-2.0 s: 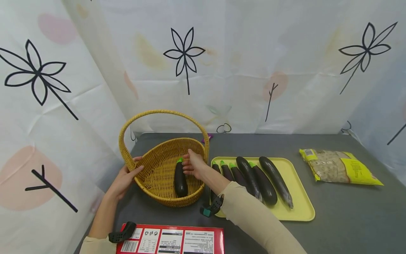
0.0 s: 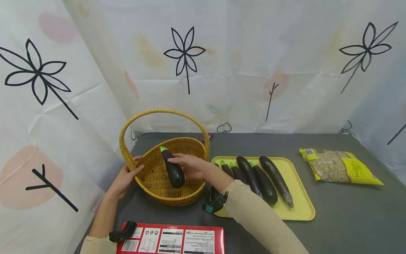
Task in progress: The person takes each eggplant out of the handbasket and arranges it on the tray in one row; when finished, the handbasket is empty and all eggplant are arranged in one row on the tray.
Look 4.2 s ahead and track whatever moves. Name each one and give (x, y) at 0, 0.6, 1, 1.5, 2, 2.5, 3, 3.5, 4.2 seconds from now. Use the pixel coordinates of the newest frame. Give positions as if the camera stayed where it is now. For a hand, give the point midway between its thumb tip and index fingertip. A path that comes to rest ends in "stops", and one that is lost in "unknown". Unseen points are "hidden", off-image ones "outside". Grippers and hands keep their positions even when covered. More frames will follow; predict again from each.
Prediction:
dark eggplant with green stem: (173, 168) (183, 170) (191, 170) (215, 175) (241, 177) (277, 166) (291, 172) (286, 177) (288, 182)
right hand: (168, 159) (178, 165) (188, 166) (211, 173) (239, 173) (276, 159) (290, 165) (284, 170) (285, 171)

